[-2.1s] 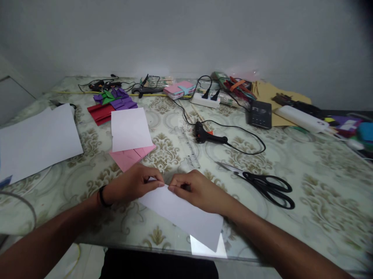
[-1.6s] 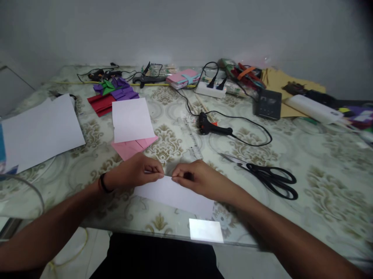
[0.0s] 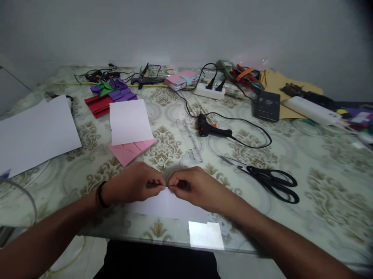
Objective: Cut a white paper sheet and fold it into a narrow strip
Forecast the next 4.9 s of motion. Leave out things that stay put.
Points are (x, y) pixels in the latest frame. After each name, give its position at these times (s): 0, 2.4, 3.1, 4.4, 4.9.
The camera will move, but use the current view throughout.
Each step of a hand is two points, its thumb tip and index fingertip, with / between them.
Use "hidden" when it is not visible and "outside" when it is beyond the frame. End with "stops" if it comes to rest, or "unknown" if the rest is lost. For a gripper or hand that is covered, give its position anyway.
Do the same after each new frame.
white folded paper sheet: (167, 204) (155, 186) (162, 195) stops
left hand: (161, 187)/(163, 191) (154, 174)/(154, 178) (159, 180)/(158, 184) (158, 181)/(158, 186) (158, 179)/(157, 182)

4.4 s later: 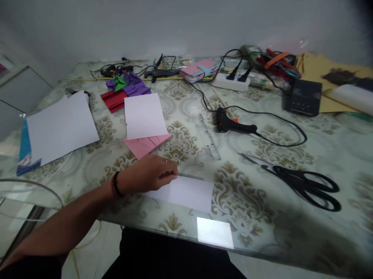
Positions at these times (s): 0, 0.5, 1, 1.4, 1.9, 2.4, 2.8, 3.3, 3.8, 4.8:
white folded paper sheet: (177, 191) (176, 188) (175, 188) (180, 192) (172, 181) (172, 188) (180, 195) (175, 180) (175, 189) (175, 191)
left hand: (174, 176)/(173, 181) (174, 174)/(172, 177) (172, 173)/(170, 177) (174, 176)/(175, 179) (168, 167)/(167, 172) (167, 173)/(167, 179) (175, 178)/(175, 181) (169, 169)/(168, 174) (172, 175)/(171, 180) (172, 175)/(171, 181)

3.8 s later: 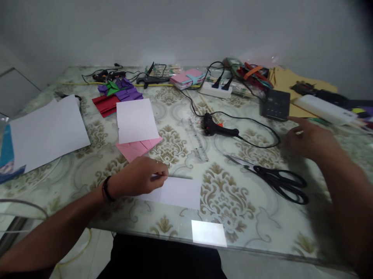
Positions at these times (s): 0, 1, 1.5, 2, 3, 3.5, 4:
white folded paper sheet: (166, 191) (165, 193) (165, 193) (165, 193) (171, 197) (168, 194) (162, 185)
right hand: (287, 131)/(287, 119) (275, 123)/(279, 116) (281, 119)/(289, 108) (288, 110)/(296, 102) (176, 181)/(174, 185) (183, 184)/(182, 188) (192, 176)/(192, 180)

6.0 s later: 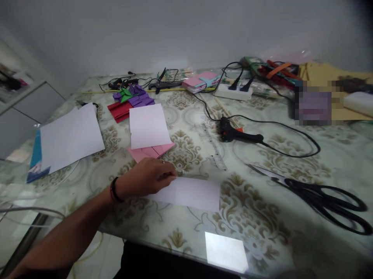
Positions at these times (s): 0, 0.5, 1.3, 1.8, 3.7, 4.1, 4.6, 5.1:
white folded paper sheet: (181, 191) (182, 198) (189, 214) (174, 186) (179, 194) (180, 195) (185, 204) (182, 200)
left hand: (172, 178)/(173, 180) (174, 183)/(173, 187) (178, 193)/(178, 197) (168, 172)/(165, 178) (174, 181)/(174, 184) (175, 182)/(175, 184) (178, 186)/(178, 189) (174, 184)/(174, 188)

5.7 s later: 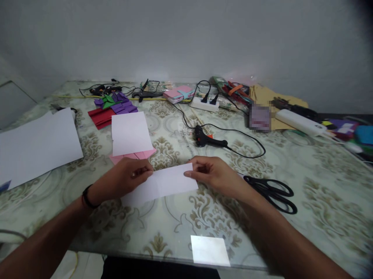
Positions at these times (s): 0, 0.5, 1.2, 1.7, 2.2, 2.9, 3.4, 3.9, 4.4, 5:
white folded paper sheet: (160, 184) (162, 201) (182, 182) (177, 163) (167, 180) (172, 181) (177, 178) (169, 177) (169, 196) (163, 205)
left hand: (150, 173)/(150, 179) (155, 186)/(158, 191) (136, 158)/(130, 166) (141, 156)/(157, 166) unknown
right hand: (183, 174)/(187, 175) (171, 185)/(169, 190) (192, 168)/(195, 175) (192, 156)/(193, 163) (176, 170)/(180, 177) (178, 168)/(181, 169) (169, 195)/(170, 161) (179, 173)/(173, 176) (188, 174)/(179, 178) (181, 188)/(169, 193)

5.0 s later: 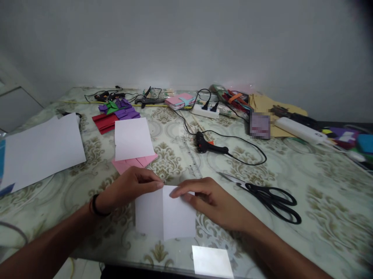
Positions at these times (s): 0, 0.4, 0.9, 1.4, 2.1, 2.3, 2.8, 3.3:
white folded paper sheet: (164, 212) (161, 222) (156, 215) (161, 221) (178, 173) (174, 174) (161, 187) (164, 193)
left hand: (164, 185)/(164, 189) (164, 195)/(163, 201) (160, 190)/(157, 196) (162, 193)/(159, 199) (154, 172)/(161, 151) (158, 191)/(160, 147) (152, 173)/(160, 159) (160, 181)/(160, 155)
right hand: (183, 194)/(170, 199) (171, 194)/(168, 196) (181, 198)/(183, 200) (173, 195)/(176, 203) (197, 161)/(198, 169) (192, 163)/(197, 173) (192, 183)/(181, 159) (168, 217)/(170, 165)

